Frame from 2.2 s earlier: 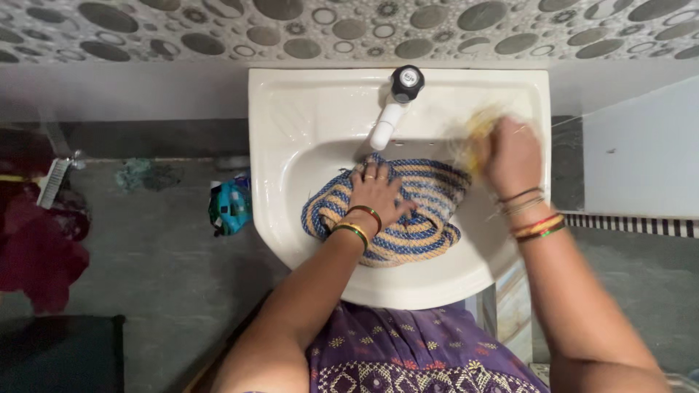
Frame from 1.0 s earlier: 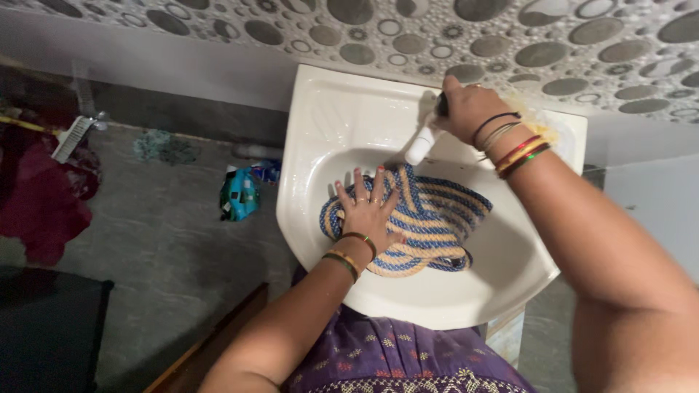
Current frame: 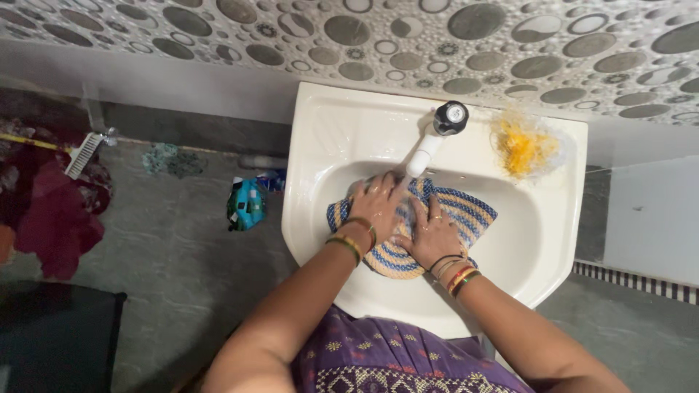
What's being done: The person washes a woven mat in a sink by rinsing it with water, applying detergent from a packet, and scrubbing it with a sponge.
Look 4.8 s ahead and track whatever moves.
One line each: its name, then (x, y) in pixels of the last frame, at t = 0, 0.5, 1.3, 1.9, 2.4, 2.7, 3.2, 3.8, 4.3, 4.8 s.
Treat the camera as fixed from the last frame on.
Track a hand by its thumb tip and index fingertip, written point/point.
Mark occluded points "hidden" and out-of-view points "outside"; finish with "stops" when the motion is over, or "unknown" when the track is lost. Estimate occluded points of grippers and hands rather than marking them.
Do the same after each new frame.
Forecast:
left hand: (398, 219)/(400, 180) (401, 233)/(404, 192) (404, 221)/(408, 202) (402, 221)/(412, 196) stops
right hand: (392, 238)/(416, 194) (398, 222)/(417, 187) (408, 217)/(415, 186) (407, 218)/(415, 183) (407, 214)/(414, 183) stops

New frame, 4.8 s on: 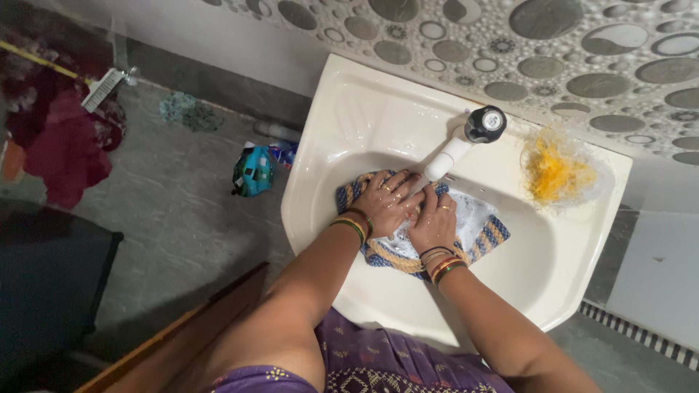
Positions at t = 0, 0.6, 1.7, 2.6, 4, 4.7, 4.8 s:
blue and tan striped woven mat: (418, 224) (416, 226) (430, 240) (435, 237) (428, 239) (429, 233) (431, 232)
left hand: (408, 213)/(421, 192) (406, 207)/(416, 182) (418, 207)/(416, 178) (418, 199)/(414, 179) (412, 223)/(420, 196) (404, 208)/(390, 173) (406, 203)/(390, 177)
right hand: (413, 210)/(427, 183) (417, 210)/(431, 185) (436, 221)/(457, 201) (504, 208)/(496, 199) (478, 219)/(475, 205) (391, 241)/(411, 202) (393, 241)/(413, 202)

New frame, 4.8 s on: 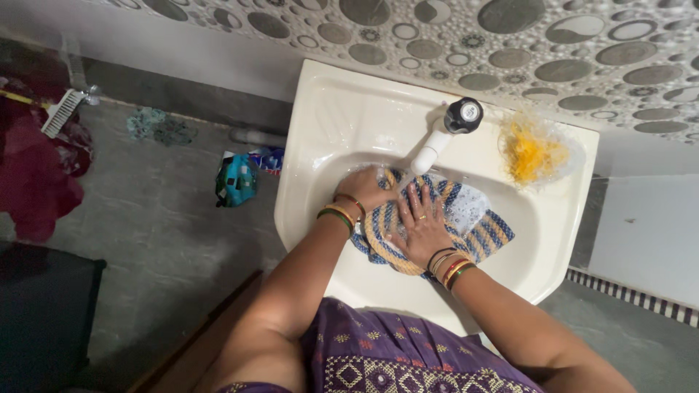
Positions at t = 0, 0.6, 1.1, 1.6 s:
left hand: (397, 197)/(377, 174) (409, 186)/(394, 169) (410, 198)/(390, 168) (394, 207)/(375, 173)
right hand: (388, 235)/(403, 195) (391, 229)/(414, 191) (415, 213)/(436, 173) (398, 207)/(405, 185)

